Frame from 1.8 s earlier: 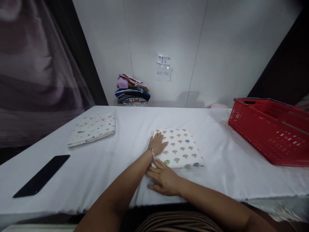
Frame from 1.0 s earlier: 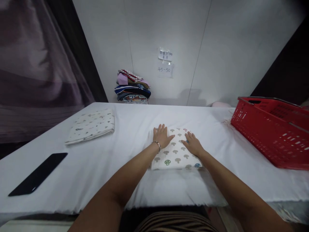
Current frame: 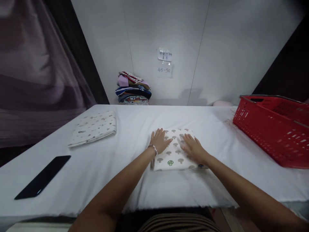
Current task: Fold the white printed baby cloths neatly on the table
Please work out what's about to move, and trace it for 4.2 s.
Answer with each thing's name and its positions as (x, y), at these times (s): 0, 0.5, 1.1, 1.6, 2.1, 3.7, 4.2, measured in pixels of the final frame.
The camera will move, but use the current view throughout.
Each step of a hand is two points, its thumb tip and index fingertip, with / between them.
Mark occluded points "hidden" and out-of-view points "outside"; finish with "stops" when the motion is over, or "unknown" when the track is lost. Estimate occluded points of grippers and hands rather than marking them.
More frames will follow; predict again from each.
left hand: (171, 140)/(165, 133) (170, 151)/(166, 141) (156, 147)/(153, 143) (165, 152)/(161, 149) (165, 138)/(163, 132) (170, 172)/(178, 159) (174, 175)/(176, 160)
right hand: (182, 147)/(182, 137) (184, 163)/(183, 151) (197, 147)/(200, 141) (200, 143)/(200, 137) (164, 183)/(162, 163) (209, 158)/(206, 147) (210, 159)/(205, 149)

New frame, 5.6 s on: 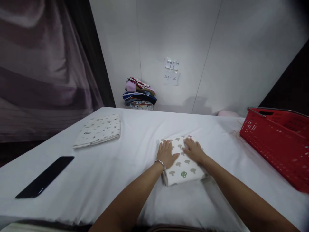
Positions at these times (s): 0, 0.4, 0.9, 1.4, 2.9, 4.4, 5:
white mushroom-print baby cloth: (182, 159) (182, 159) (182, 159) (186, 164) (192, 162) (192, 162) (189, 155)
left hand: (179, 153)/(172, 143) (179, 153)/(171, 142) (177, 162)/(172, 151) (165, 158)/(161, 150) (178, 156)/(172, 146) (168, 146)/(169, 143) (172, 148)/(167, 154)
right hand: (183, 146)/(184, 139) (186, 157)/(187, 149) (183, 175)/(182, 162) (205, 159)/(206, 150) (192, 151)/(193, 142) (177, 184)/(176, 166) (178, 171)/(179, 171)

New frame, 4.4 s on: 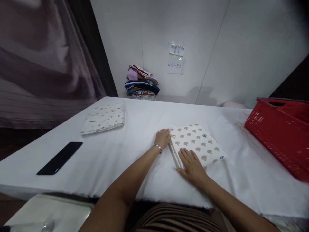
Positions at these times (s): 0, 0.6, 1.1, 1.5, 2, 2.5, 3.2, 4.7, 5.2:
white mushroom-print baby cloth: (196, 146) (191, 142) (188, 140) (191, 140) (193, 140) (198, 141) (192, 146) stops
left hand: (170, 135)/(172, 132) (174, 137)/(169, 142) (170, 138)/(169, 142) (177, 134)/(176, 127) (173, 133)/(172, 127) (183, 137)/(180, 129) (185, 136)/(179, 128) (178, 136)/(176, 128) (176, 145)/(171, 149)
right hand: (178, 169)/(177, 153) (179, 157)/(181, 158) (177, 159)/(177, 159) (177, 159)/(176, 161) (175, 164)/(174, 167) (175, 164)/(173, 166) (191, 136)/(193, 128) (205, 138)/(206, 141) (208, 140)/(206, 144)

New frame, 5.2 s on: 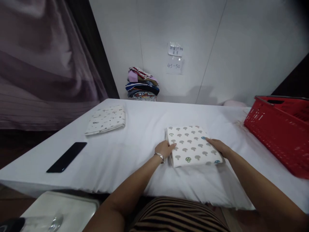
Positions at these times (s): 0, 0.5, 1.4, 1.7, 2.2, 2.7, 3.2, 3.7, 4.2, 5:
left hand: (175, 144)/(170, 148) (171, 143)/(167, 150) (171, 136)/(167, 142) (169, 136)/(167, 140) (167, 130)/(166, 134) (178, 137)/(174, 130) unknown

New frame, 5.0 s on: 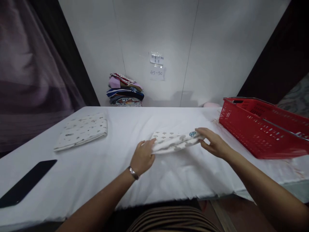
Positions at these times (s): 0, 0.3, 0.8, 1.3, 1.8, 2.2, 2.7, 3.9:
white mushroom-print baby cloth: (176, 141) (174, 148) (170, 152) (168, 151) (167, 151) stops
left hand: (152, 154)/(157, 139) (148, 124)/(144, 116) (150, 133)/(148, 133) (147, 138)/(145, 138) (146, 142)/(144, 144) stops
right hand: (202, 141)/(195, 130) (201, 121)/(202, 109) (180, 132)/(182, 129) (165, 137)/(165, 139) (148, 145)/(151, 147) (148, 145)/(151, 147) (149, 145)/(151, 147) (147, 144)/(148, 147)

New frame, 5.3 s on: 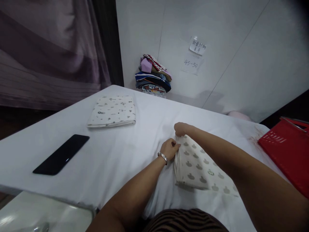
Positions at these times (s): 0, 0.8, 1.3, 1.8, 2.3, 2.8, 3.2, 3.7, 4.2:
left hand: (179, 144)/(177, 145) (179, 144)/(177, 135) (178, 144)/(175, 140) (177, 144)/(175, 140) (177, 143)/(174, 140) (176, 144)/(174, 147) (184, 156)/(176, 157) (180, 154)/(175, 159) (182, 155)/(176, 160)

